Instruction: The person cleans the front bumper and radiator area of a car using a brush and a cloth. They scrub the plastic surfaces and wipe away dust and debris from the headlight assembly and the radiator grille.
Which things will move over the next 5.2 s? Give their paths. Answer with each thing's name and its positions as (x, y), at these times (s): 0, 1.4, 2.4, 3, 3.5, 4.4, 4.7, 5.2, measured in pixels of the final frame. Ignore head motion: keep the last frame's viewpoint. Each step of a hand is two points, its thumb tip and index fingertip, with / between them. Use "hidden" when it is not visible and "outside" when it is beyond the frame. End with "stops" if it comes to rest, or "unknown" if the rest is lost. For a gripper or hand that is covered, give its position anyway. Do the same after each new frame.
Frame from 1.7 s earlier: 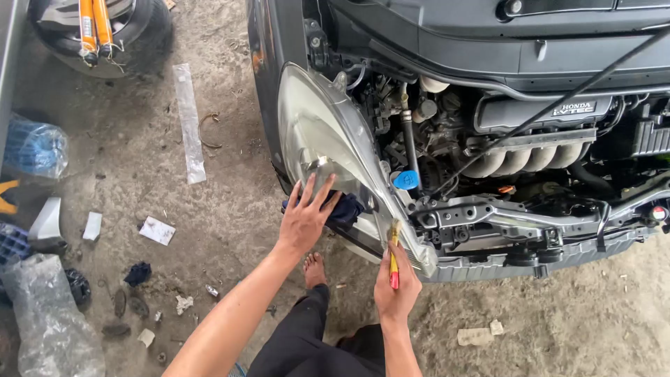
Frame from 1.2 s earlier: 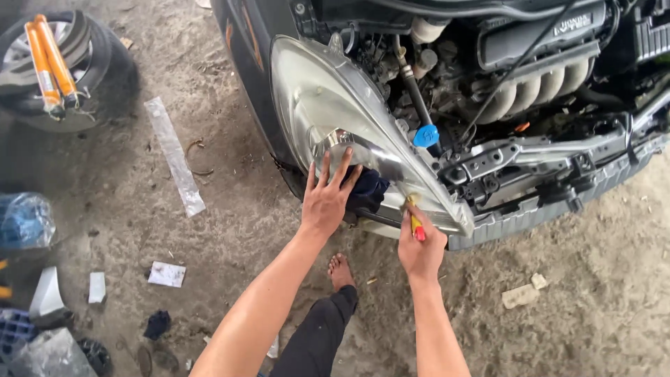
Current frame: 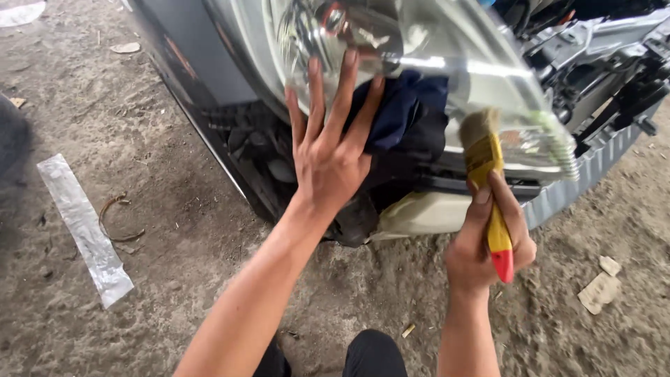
yellow paintbrush with red tip: (490, 191) (302, 236) (258, 201) (262, 206) (298, 217) (369, 260) (363, 264) (342, 274)
dark navy cloth: (403, 120) (258, 211) (209, 217) (219, 212) (215, 217) (226, 222) (238, 217) (246, 221)
left hand: (350, 125)/(378, 79) (251, 220)/(244, 200) (197, 214)/(197, 202) (217, 213)/(218, 203) (213, 220)/(213, 209) (216, 223)/(221, 212) (234, 220)/(242, 210) (246, 222)/(254, 220)
right hand: (488, 192)/(496, 178) (309, 246)/(281, 239) (247, 192)/(242, 182) (249, 206)/(245, 184) (307, 229)/(284, 220) (378, 269)/(349, 253) (369, 274)/(341, 259) (341, 274)/(330, 254)

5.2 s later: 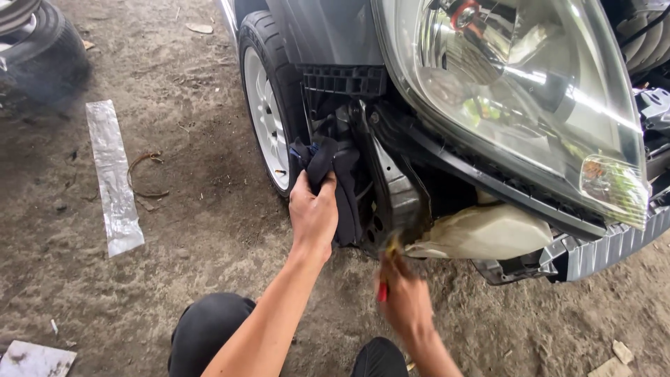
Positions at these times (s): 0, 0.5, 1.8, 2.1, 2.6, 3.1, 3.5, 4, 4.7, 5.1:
yellow paintbrush with red tip: (388, 266) (402, 257) (364, 267) (351, 259) (367, 249) (384, 224) (371, 187) (360, 162) (377, 174) (452, 268)
dark navy cloth: (328, 175) (332, 170) (336, 169) (335, 169) (325, 164) (317, 159) (309, 158) (307, 158) (313, 153) (359, 136)
left hand: (328, 175)/(334, 178) (331, 172)/(337, 168) (341, 177)/(340, 164) (337, 176)/(336, 164) (330, 171)/(329, 159) (318, 164)/(322, 167) (313, 162)/(312, 155) (314, 155)/(315, 146) (320, 161)/(319, 152) (383, 160)/(376, 138)
right hand: (386, 266)/(381, 242) (387, 259)/(387, 247) (363, 272)/(354, 266) (352, 265)/(347, 268) (365, 260)/(357, 242) (384, 238)/(371, 213) (363, 191)/(353, 183) (352, 166)/(345, 150) (366, 171)/(361, 155) (441, 258)/(438, 243)

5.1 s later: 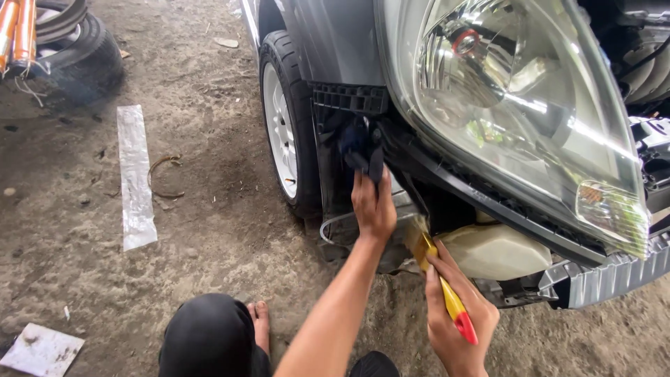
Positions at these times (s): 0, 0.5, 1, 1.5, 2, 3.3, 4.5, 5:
yellow paintbrush with red tip: (441, 281) (469, 299) (466, 302) (465, 299) (451, 291) (446, 296) (438, 268) (348, 171)
dark navy cloth: (361, 150) (388, 194) (391, 237) (379, 257) (368, 269) (373, 207) (371, 200) (314, 147)
left hand: (382, 174)/(377, 152) (410, 222)/(399, 189) (409, 258)/(415, 245) (391, 275)/(399, 262) (371, 291)/(384, 271) (378, 216)/(356, 210) (363, 207)/(364, 184) (308, 159)/(297, 134)
right hand: (430, 270)/(428, 256) (455, 288)/(458, 273) (456, 290)/(454, 279) (456, 289)/(454, 280) (446, 282)/(440, 276) (438, 290)/(434, 277) (438, 259)/(445, 240) (342, 165)/(342, 149)

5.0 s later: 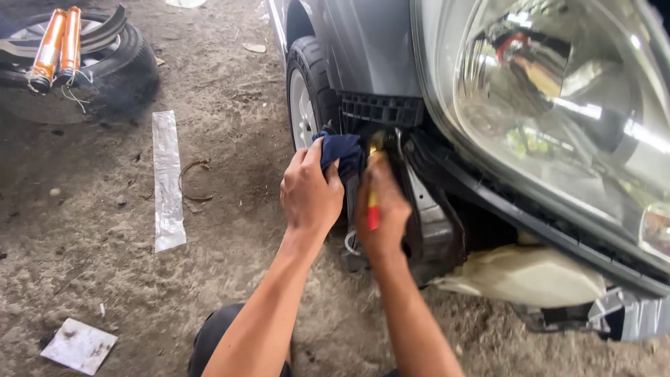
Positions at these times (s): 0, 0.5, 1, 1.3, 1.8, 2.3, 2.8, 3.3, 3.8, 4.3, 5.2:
yellow paintbrush with red tip: (375, 181) (398, 191) (349, 200) (357, 190) (363, 138) (383, 173) (358, 193) (365, 209) (371, 204) (362, 225) (384, 217)
dark navy cloth: (339, 155) (333, 149) (323, 147) (321, 145) (316, 142) (313, 140) (322, 143) (331, 143) (338, 146) (343, 151) (336, 150)
left hand: (333, 167)/(322, 141) (331, 160)/(318, 139) (320, 154)/(306, 132) (320, 154)/(305, 133) (315, 149)/(298, 127) (313, 146)/(296, 126) (321, 149)/(306, 128) (326, 152)/(314, 128) (335, 156)/(321, 132) (339, 164)/(328, 136) (334, 162)/(321, 133)
right hand: (368, 175)/(369, 159) (394, 184)/(403, 164) (348, 204)/(333, 182) (353, 196)/(344, 175) (356, 129)/(357, 119) (377, 163)/(376, 156) (352, 201)/(345, 184) (355, 211)/(349, 203) (362, 204)/(354, 196) (356, 226)/(347, 216) (378, 205)/(379, 194)

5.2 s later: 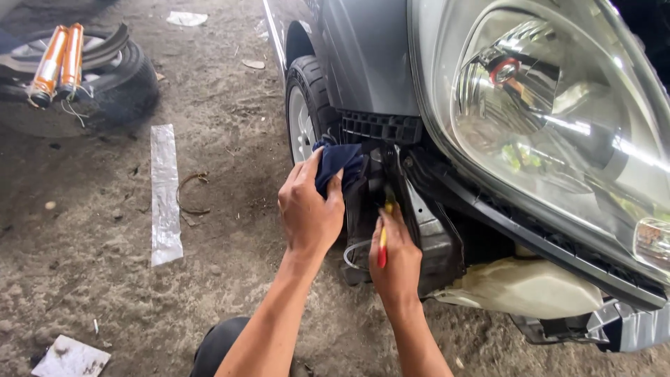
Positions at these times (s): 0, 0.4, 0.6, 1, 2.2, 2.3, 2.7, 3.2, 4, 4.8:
yellow paintbrush with red tip: (385, 230) (360, 257) (361, 260) (379, 258) (371, 277) (365, 279) (359, 292) (382, 298) (418, 334) (418, 338)
dark navy cloth: (338, 165) (344, 167) (344, 166) (351, 167) (363, 172) (366, 174) (366, 174) (353, 201) stops
left hand: (335, 177)/(323, 149) (341, 175)/(322, 150) (341, 173)/(323, 146) (348, 175)/(332, 147) (357, 180)/(343, 150) (360, 181)/(345, 151) (360, 183)/(347, 153) (375, 209)/(383, 182) (373, 183)/(346, 163) (378, 174)/(347, 156)
right hand: (379, 219)/(379, 208) (353, 262)/(350, 241) (355, 263)/(354, 245) (375, 257)/(372, 258) (366, 269)/(364, 263) (359, 278)/(359, 261) (353, 288)/(350, 280) (372, 300)/(369, 292) (406, 329)/(402, 323) (407, 335)/(403, 328)

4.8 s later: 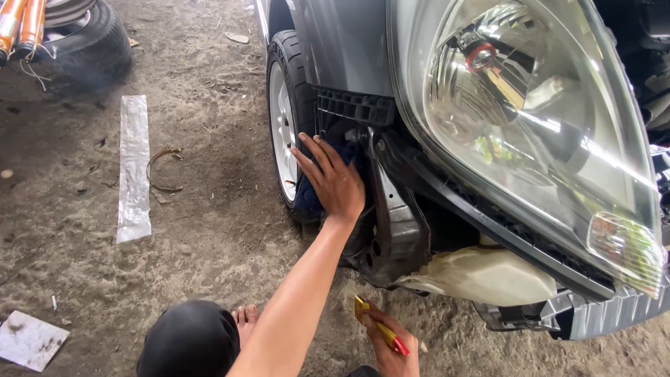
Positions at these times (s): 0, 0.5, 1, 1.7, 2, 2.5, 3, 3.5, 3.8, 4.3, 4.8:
yellow paintbrush with red tip: (378, 323) (371, 319) (373, 319) (363, 318) (375, 326) (418, 264) (434, 236) (386, 182) (390, 191) (402, 202) (405, 199)
dark navy cloth: (319, 184) (324, 197) (348, 154) (347, 120) (351, 126) (324, 168) (321, 173) (333, 167) (336, 165) (345, 171) (352, 175)
left hand: (349, 159)/(317, 138) (352, 192)/(364, 172) (348, 157)/(351, 144) (342, 140)/(338, 128) (335, 136)/(346, 130) (330, 152)/(312, 150) (326, 161)/(309, 154) (335, 169)/(335, 147) (344, 166)/(342, 148) (350, 176)/(343, 156) (355, 179)/(360, 166)
right hand: (367, 319)/(364, 312) (361, 312)/(359, 309) (369, 313)/(365, 308) (357, 315)/(350, 307) (367, 322)/(364, 315) (405, 254)/(412, 242) (437, 219)/(436, 209) (378, 188)/(369, 168) (386, 208)/(381, 172) (406, 234)/(394, 182) (405, 227)/(398, 173)

